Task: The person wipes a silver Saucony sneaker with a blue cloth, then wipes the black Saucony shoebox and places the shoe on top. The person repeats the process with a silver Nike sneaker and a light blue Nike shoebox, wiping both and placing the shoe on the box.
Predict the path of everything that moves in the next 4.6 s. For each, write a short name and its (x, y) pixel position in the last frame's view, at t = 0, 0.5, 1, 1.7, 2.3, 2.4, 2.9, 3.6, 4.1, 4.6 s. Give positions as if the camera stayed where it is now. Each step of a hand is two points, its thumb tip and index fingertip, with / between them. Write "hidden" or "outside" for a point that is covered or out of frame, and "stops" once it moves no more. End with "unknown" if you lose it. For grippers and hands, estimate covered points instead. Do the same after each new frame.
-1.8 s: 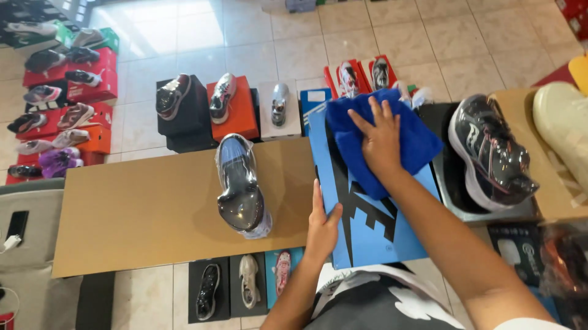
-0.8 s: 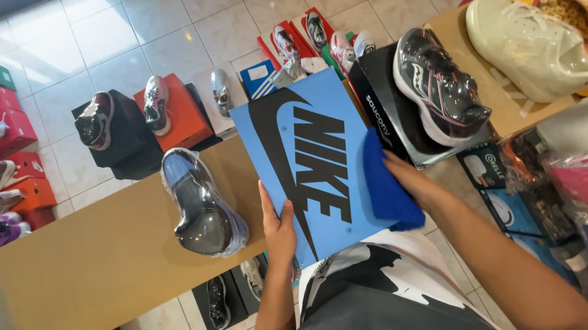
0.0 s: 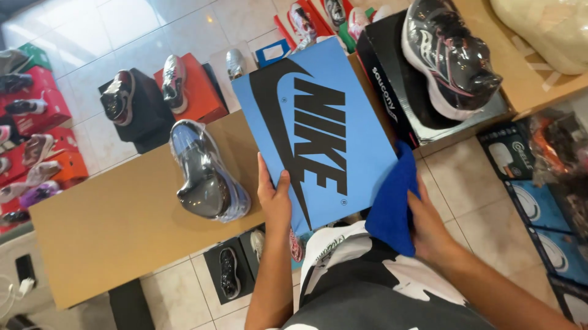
blue cloth: (393, 204) (350, 206) (342, 197) (313, 195) (264, 187) (253, 158) (245, 166) (298, 49) (308, 128) (323, 165)
light blue Nike shoebox lid: (320, 136) (320, 134) (316, 131) (296, 144) (306, 144) (305, 144) (310, 140) (326, 116) (308, 128) (312, 137)
left hand: (285, 173)/(258, 154) (282, 171)/(258, 150) (277, 173)/(254, 151) (269, 262)/(232, 194) (279, 197)/(275, 186) (258, 155)/(264, 160) (276, 190)/(257, 167) (353, 22)/(338, 35) (329, 164)/(302, 110) (270, 175)/(246, 148)
right hand: (402, 185)/(412, 172) (348, 197)/(338, 199) (340, 188)/(336, 196) (320, 259)/(308, 230) (326, 188)/(318, 151) (325, 188)/(317, 153) (325, 187)/(315, 150) (322, 179)/(316, 140) (341, 160)/(340, 131) (329, 223)/(308, 197)

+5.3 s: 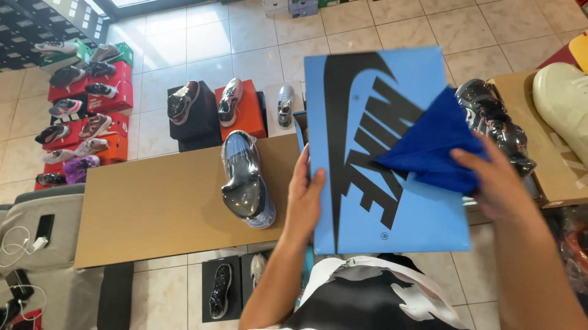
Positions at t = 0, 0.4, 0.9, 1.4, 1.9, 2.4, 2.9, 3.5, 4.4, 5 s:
blue cloth: (439, 148) (454, 175) (429, 174) (330, 186) (327, 185) (330, 132) (374, 145) (387, 177) (297, 212) (268, 164)
light blue Nike shoebox lid: (386, 154) (374, 96) (360, 201) (370, 184) (374, 182) (370, 180) (366, 176) (367, 176) (138, 210) (176, 221)
left hand: (324, 173)/(311, 146) (282, 165)/(267, 131) (300, 212)/(300, 179) (312, 211)/(305, 180) (312, 214)/(307, 184) (312, 211)/(307, 177) (314, 208)/(308, 178) (314, 212)/(308, 177) (81, 271)/(72, 244) (181, 247)/(161, 232)
right hand: (458, 155)/(459, 131) (470, 178)/(483, 152) (485, 188)/(449, 155) (340, 236)/(331, 208) (347, 226)/(334, 200) (343, 167)/(334, 142) (386, 172)/(378, 151) (414, 203)/(397, 189) (301, 205)/(294, 203) (244, 137)/(249, 134)

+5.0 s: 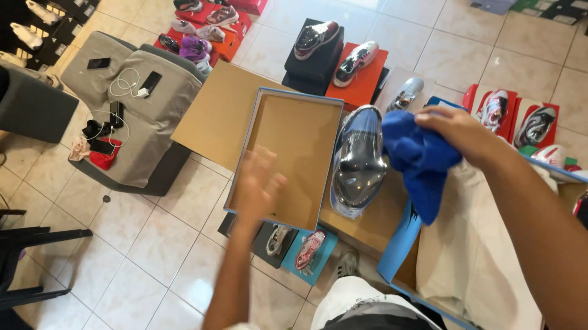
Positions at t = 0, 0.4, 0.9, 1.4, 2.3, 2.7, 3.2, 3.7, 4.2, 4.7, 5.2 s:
blue cloth: (418, 158) (391, 126) (406, 123) (465, 120) (476, 214) (460, 223) (511, 282) outside outside outside outside
light blue Nike shoebox lid: (287, 158) (287, 158) (287, 158) (287, 158) (287, 158) (289, 152) (304, 91) outside (541, 240) (517, 233) (500, 234)
plastic-wrapped silver and blue Nike sneaker: (358, 160) (363, 153) (377, 156) (384, 159) stops
left hand: (283, 178)/(275, 155) (380, 204)/(339, 180) (387, 198)/(361, 168) (387, 213)/(357, 179) (393, 214)/(357, 170) (329, 218)/(313, 194) (284, 216)/(281, 190) (435, 235)/(454, 216) (438, 268)/(438, 245) (434, 242)/(438, 213) (429, 252)/(430, 223)
right hand: (420, 118)/(416, 114) (364, 105)/(370, 99) (404, 100)/(406, 91) (502, 92)/(478, 81) (516, 191)/(493, 174) (482, 201)/(466, 187) (568, 288)/(540, 231) outside outside outside/(558, 329) outside/(541, 329)

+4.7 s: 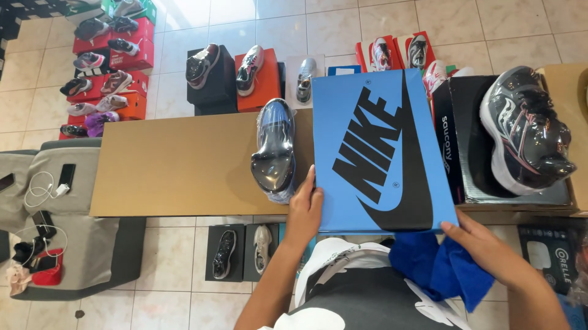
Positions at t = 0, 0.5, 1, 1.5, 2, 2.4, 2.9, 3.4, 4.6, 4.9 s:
blue cloth: (441, 266) (435, 266) (433, 275) (336, 176) (340, 162) (414, 198) (448, 255) (433, 256) (429, 243) (439, 240)
light blue Nike shoebox lid: (380, 151) (377, 159) (370, 162) (374, 163) (374, 163) (374, 163) (375, 153) (387, 148) (392, 144) (405, 151)
light blue Nike shoebox base: (377, 233) hidden hidden hidden hidden hidden hidden hidden (385, 221) (387, 224)
plastic-wrapped silver and blue Nike sneaker: (274, 150) (274, 150) (274, 150) (274, 154) (277, 148) (371, 142) (383, 137) (394, 137) (395, 133) (397, 142)
left hand: (318, 192)/(313, 168) (321, 202)/(316, 179) (321, 192)/(313, 165) (298, 188)/(239, 185) (303, 195)/(230, 189) (383, 197)/(350, 168) (331, 163)/(309, 134) (338, 168)/(331, 140) (349, 224)/(331, 209) (357, 221)/(320, 205)
right hand: (447, 223)/(446, 206) (438, 226)/(440, 214) (432, 236)/(447, 229) (314, 137)/(306, 136) (312, 113)/(307, 88) (404, 148)/(406, 123) (442, 219)/(448, 229) (442, 222)/(439, 214) (430, 224)/(439, 226) (430, 226)/(437, 215)

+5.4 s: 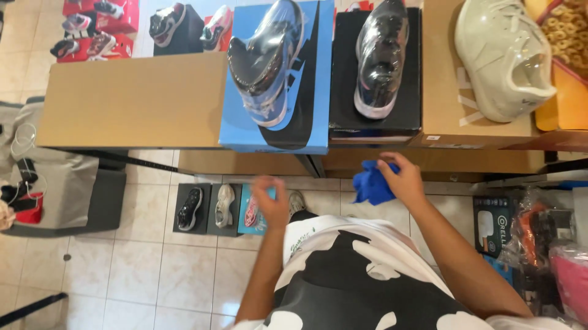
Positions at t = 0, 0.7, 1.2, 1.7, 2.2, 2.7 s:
blue cloth: (373, 182) (383, 178) (382, 171) (377, 194) (288, 239) (271, 242)
left hand: (280, 177)/(274, 179) (363, 137)/(353, 110) (366, 134)/(355, 108) (375, 149)/(372, 139) (285, 234)/(284, 228) (261, 251)/(264, 248)
right hand: (379, 164)/(380, 155) (387, 143)/(383, 147) (387, 140)/(386, 143) (378, 165)/(374, 162) (283, 215)/(278, 206) (263, 240)/(263, 233)

